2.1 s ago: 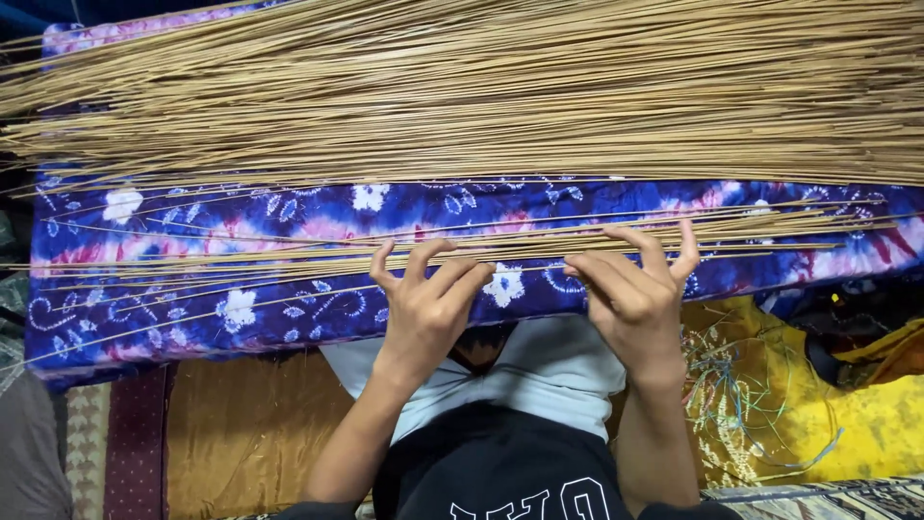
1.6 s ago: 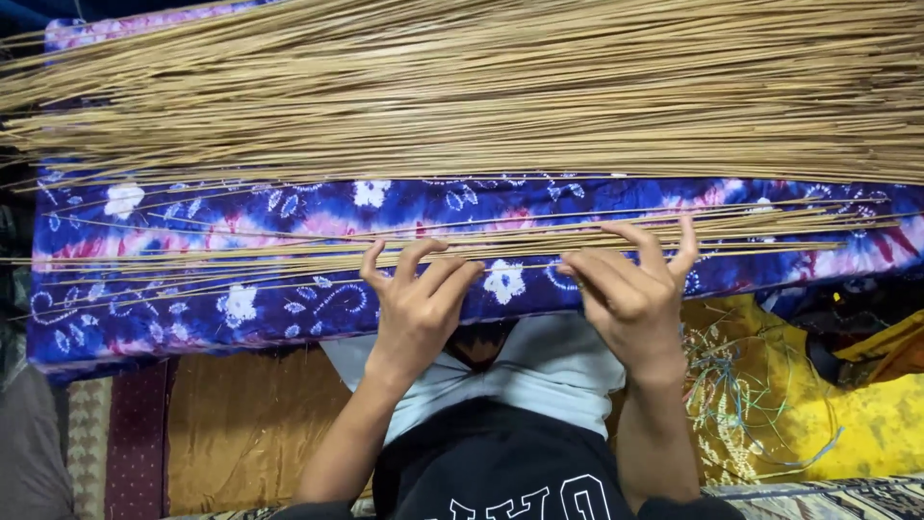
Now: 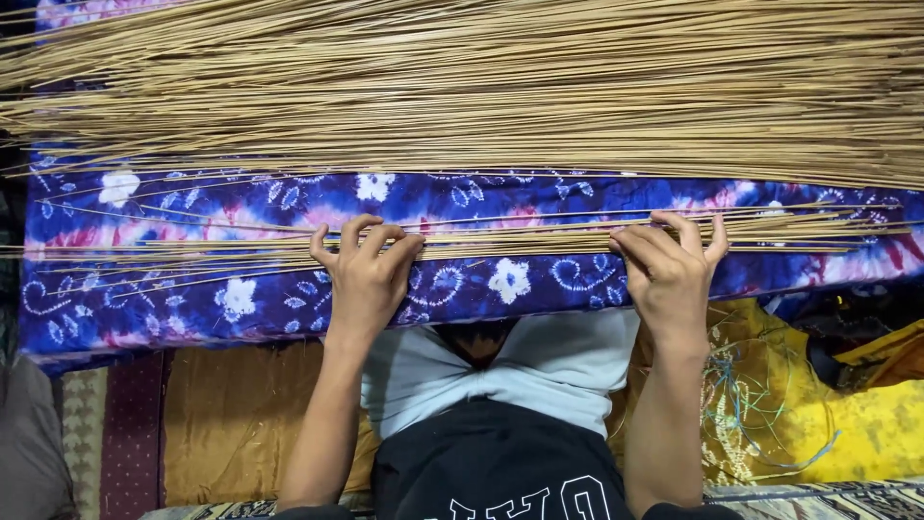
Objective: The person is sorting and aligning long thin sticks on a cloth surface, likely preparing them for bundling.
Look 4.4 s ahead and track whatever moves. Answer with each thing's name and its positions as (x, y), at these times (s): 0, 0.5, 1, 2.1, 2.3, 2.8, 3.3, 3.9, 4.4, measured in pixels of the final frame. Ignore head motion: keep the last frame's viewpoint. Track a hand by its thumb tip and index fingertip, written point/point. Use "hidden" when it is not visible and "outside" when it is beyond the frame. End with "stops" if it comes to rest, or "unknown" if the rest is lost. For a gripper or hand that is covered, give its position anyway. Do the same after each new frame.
left hand: (412, 243)/(417, 244) (411, 252)/(418, 247) (422, 221)/(421, 227) (464, 99)/(466, 95) (464, 101)/(470, 92) stops
right hand: (614, 240)/(614, 240) (616, 241)/(613, 238) (578, 218)/(583, 204) (535, 97)/(531, 94) (535, 93)/(531, 88) (536, 83)/(530, 79) (536, 82)/(531, 77) (534, 78)/(529, 75) (534, 76)/(534, 82)

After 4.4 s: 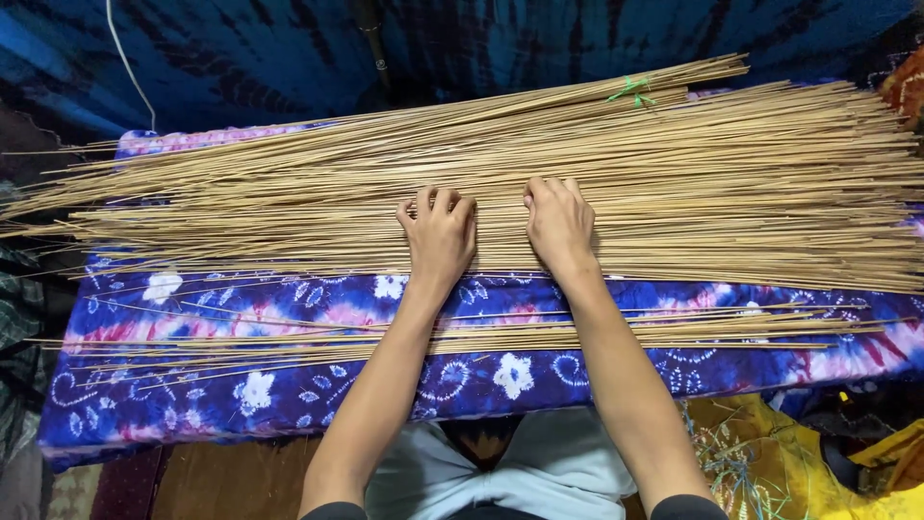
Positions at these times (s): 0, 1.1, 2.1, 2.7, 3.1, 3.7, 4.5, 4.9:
long thin tan stick: hidden (480, 199) (472, 296) (476, 369) (474, 369) (471, 367) stops
left hand: (466, 217)/(473, 207) (456, 204)/(468, 202) (435, 297)/(444, 296) (456, 369)/(462, 368) (469, 367)/(472, 368) (461, 368)/(468, 368) (472, 368)/(478, 368) (463, 362)/(471, 362)
right hand: (528, 199)/(529, 203) (528, 200)/(523, 200) (557, 287)/(554, 291) (556, 361)/(553, 365) (555, 362)/(551, 364) (565, 358)/(560, 361) (558, 362)/(554, 365) (566, 357)/(563, 361)

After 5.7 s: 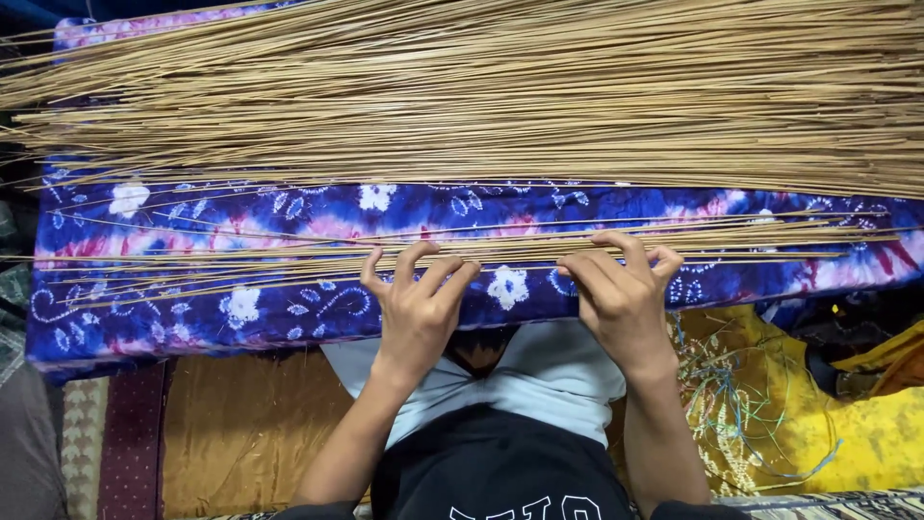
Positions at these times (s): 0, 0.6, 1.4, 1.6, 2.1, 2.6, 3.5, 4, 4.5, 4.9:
left hand: (466, 272)/(473, 272) (469, 271)/(474, 273) (474, 267)/(479, 269) (496, 268)/(500, 271) (485, 263)/(488, 268) (499, 269)/(503, 271) (506, 271)/(511, 271) (511, 271)/(515, 273) (487, 269)/(493, 270) (481, 271)/(486, 273)
right hand: (567, 262)/(562, 264) (568, 262)/(562, 263) (566, 258)/(559, 259) (554, 265)/(547, 268) (577, 258)/(574, 259) (561, 269)/(555, 270) (559, 271)/(566, 267) (550, 273)/(554, 274) (573, 266)/(570, 270) (562, 268)/(562, 268)

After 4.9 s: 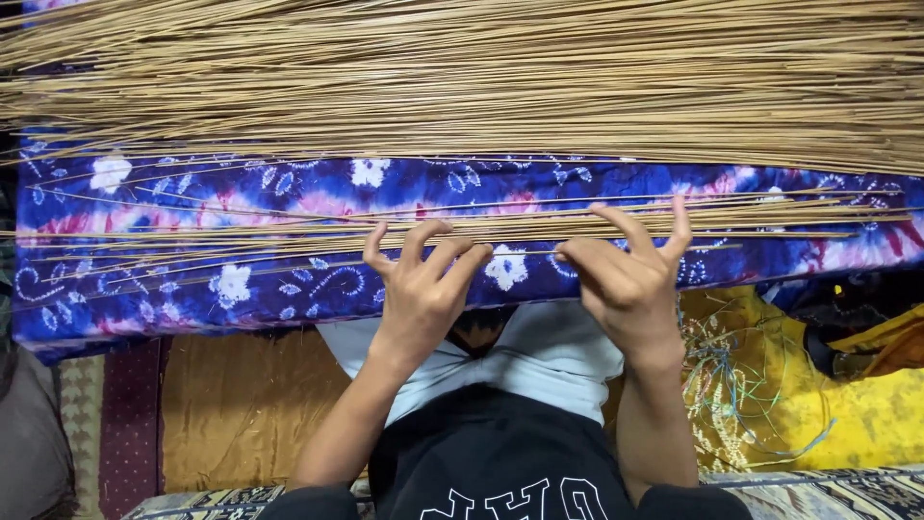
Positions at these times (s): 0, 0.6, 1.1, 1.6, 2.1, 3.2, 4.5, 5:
long thin tan stick: (450, 254) (448, 258) (444, 256) (435, 257) (432, 254) (429, 248) (443, 243) (443, 244)
left hand: (478, 252)/(483, 253) (481, 255)/(485, 257) (467, 259)/(469, 254) (441, 265)/(449, 259) (430, 258)/(436, 253) (409, 250)/(420, 248) (421, 250)/(429, 242) (393, 248)/(392, 246)
right hand: (563, 249)/(562, 249) (538, 252)/(531, 255) (546, 259)/(537, 252) (557, 255)/(543, 252) (570, 253)/(555, 250) (579, 251)/(565, 251) (592, 237)/(582, 240) (645, 234)/(644, 231)

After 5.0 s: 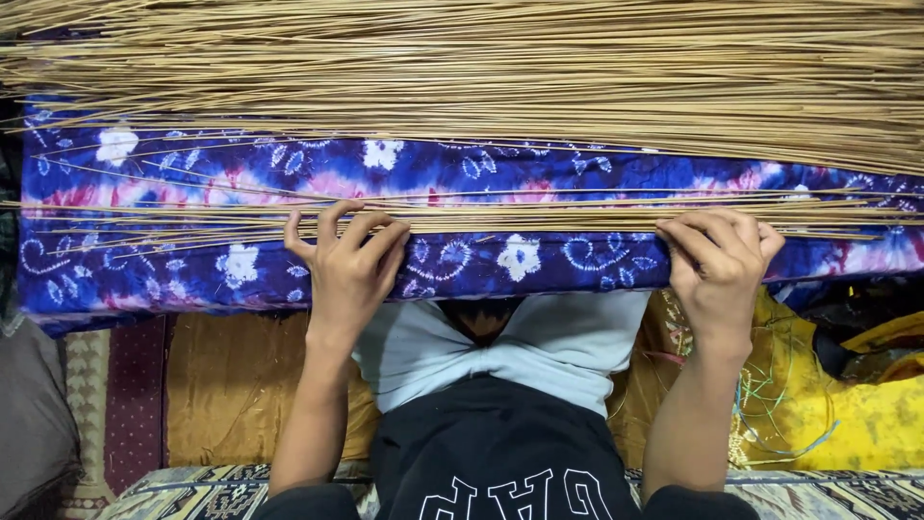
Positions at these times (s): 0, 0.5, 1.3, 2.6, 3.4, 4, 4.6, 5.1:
long thin tan stick: hidden hidden hidden hidden hidden (449, 48) (451, 40) (432, 124)
left hand: (403, 232)/(403, 231) (395, 245)/(400, 234) (445, 174)/(440, 178) (469, 79)/(470, 79) (468, 77)/(468, 77) (460, 59)/(466, 61) (458, 48)/(463, 51) (441, 124)/(450, 125)
right hand: (664, 228)/(663, 225) (669, 231)/(668, 226) (601, 159)/(593, 156) (539, 80)/(534, 74) (542, 76)/(541, 73) (549, 57)/(546, 55) (574, 55)/(563, 46) (600, 119)/(583, 118)

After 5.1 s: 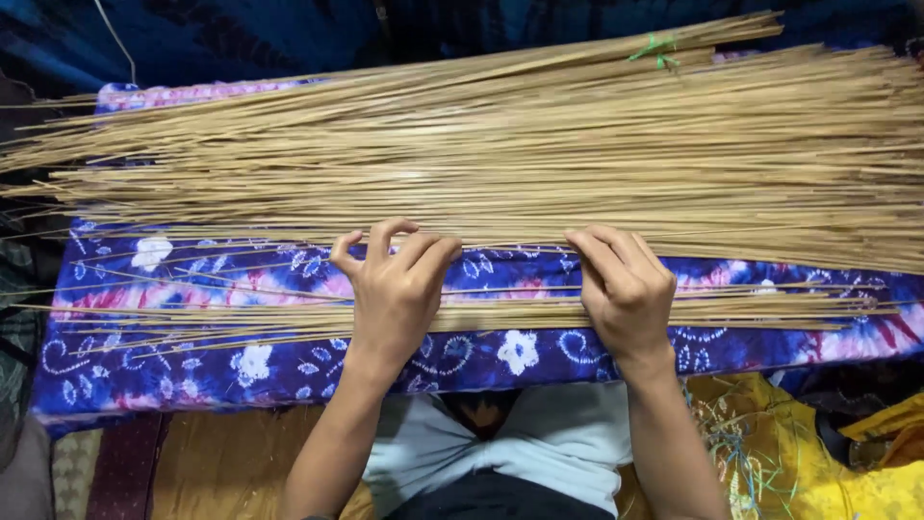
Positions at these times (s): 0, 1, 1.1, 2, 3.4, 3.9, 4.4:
long thin tan stick: (440, 246) (434, 350) (433, 350) (434, 356) (434, 346) stops
left hand: (448, 246)/(457, 247) (471, 347)/(474, 350) (466, 346)/(469, 347) (481, 351)/(485, 354) (455, 347)/(466, 348) stops
right hand: (582, 240)/(568, 240) (571, 346)/(563, 342) (575, 345)/(569, 342) (548, 350)/(547, 344) (572, 342)/(562, 339) (564, 340)/(553, 337) (559, 338)/(551, 336)

